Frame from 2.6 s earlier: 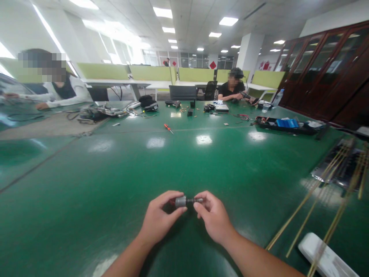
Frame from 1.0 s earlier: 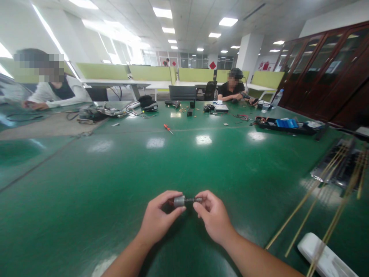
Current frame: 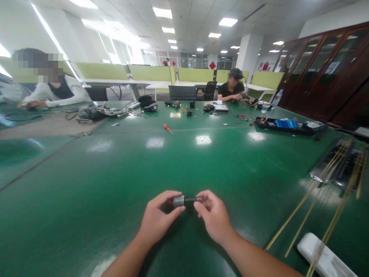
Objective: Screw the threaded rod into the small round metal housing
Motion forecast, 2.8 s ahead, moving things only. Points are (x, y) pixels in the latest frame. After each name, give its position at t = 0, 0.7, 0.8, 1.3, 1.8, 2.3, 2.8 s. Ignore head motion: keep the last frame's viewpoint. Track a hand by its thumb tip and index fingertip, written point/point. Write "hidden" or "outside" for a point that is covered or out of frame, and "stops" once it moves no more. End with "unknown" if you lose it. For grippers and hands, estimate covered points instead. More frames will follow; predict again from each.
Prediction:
left hand: (182, 207)/(181, 197) (182, 207)/(180, 196) (182, 206)/(180, 196) (182, 206)/(179, 196) (180, 204)/(179, 193) (179, 204)/(178, 193) (178, 202)/(173, 194)

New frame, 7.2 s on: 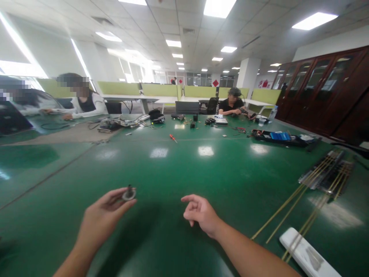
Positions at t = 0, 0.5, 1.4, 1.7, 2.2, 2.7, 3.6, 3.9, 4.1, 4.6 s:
small round metal housing: (129, 195) (180, 195) (183, 199) (183, 199) (183, 198) (183, 198) (182, 196) stops
left hand: (146, 198)/(141, 188) (184, 199)/(184, 190) (186, 204)/(186, 196) (185, 204)/(186, 196) (185, 203)/(185, 195) (185, 203)/(186, 195) (184, 201)/(186, 193) stops
right hand: (184, 216)/(183, 201) (192, 206)/(196, 188) (190, 204)/(190, 199) (189, 203)/(189, 200) (189, 203)/(189, 199) (190, 202)/(190, 200) (191, 200)/(192, 200) stops

